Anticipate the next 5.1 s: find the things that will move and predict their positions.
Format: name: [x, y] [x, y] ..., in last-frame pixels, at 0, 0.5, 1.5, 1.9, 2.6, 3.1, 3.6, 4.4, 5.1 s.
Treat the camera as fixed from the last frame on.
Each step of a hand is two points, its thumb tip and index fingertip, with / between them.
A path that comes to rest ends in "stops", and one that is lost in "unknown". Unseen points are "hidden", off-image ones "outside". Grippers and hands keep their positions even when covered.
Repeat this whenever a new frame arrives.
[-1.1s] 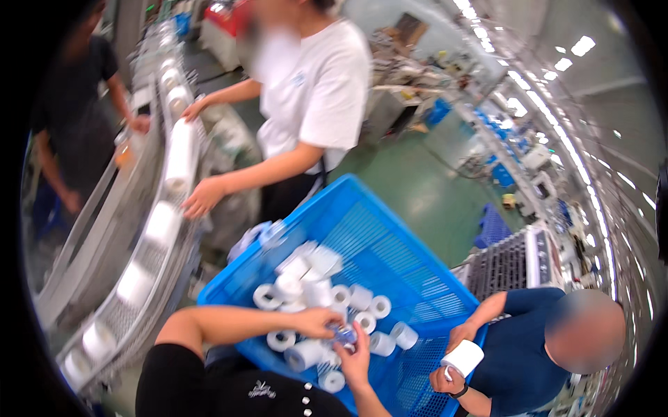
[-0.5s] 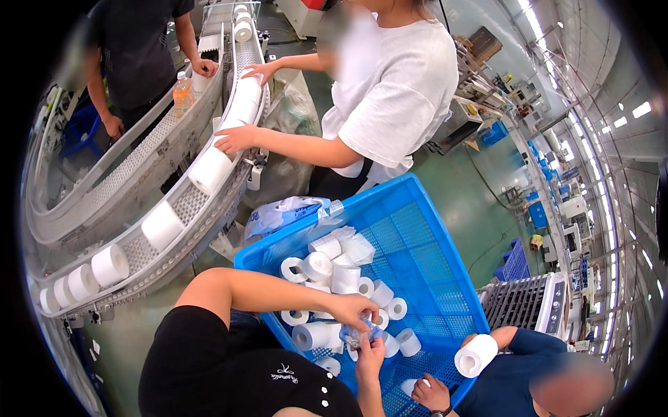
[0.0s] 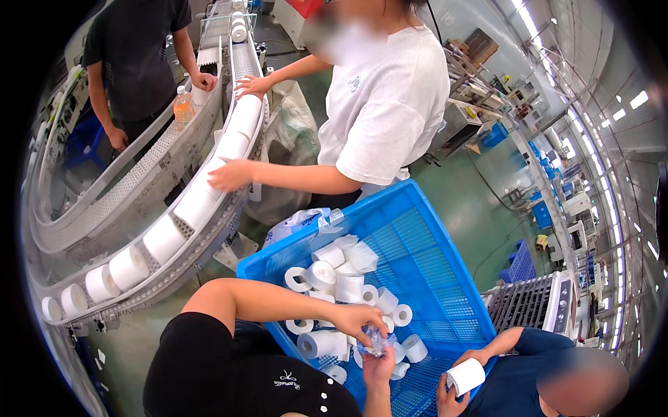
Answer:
crumpled clear-blue plastic wrapper: [375, 340] [367, 336] [365, 344] [361, 342] [359, 344] [330, 321] hidden hidden hidden
left hand: [367, 345]/[384, 337] [357, 345]/[381, 328] [351, 354]/[388, 337] [346, 350]/[381, 337] [361, 345]/[377, 330] [208, 280]/[199, 262] [117, 288]/[101, 284] [104, 287]/[94, 283] [85, 284]/[84, 290]
right hand: [387, 342]/[384, 329] [366, 340]/[376, 328] [385, 340]/[376, 330] [373, 337]/[371, 328] [376, 337]/[384, 319] [327, 311]/[334, 308] [199, 225]/[209, 207] [180, 231]/[188, 228] [203, 212]/[206, 204]

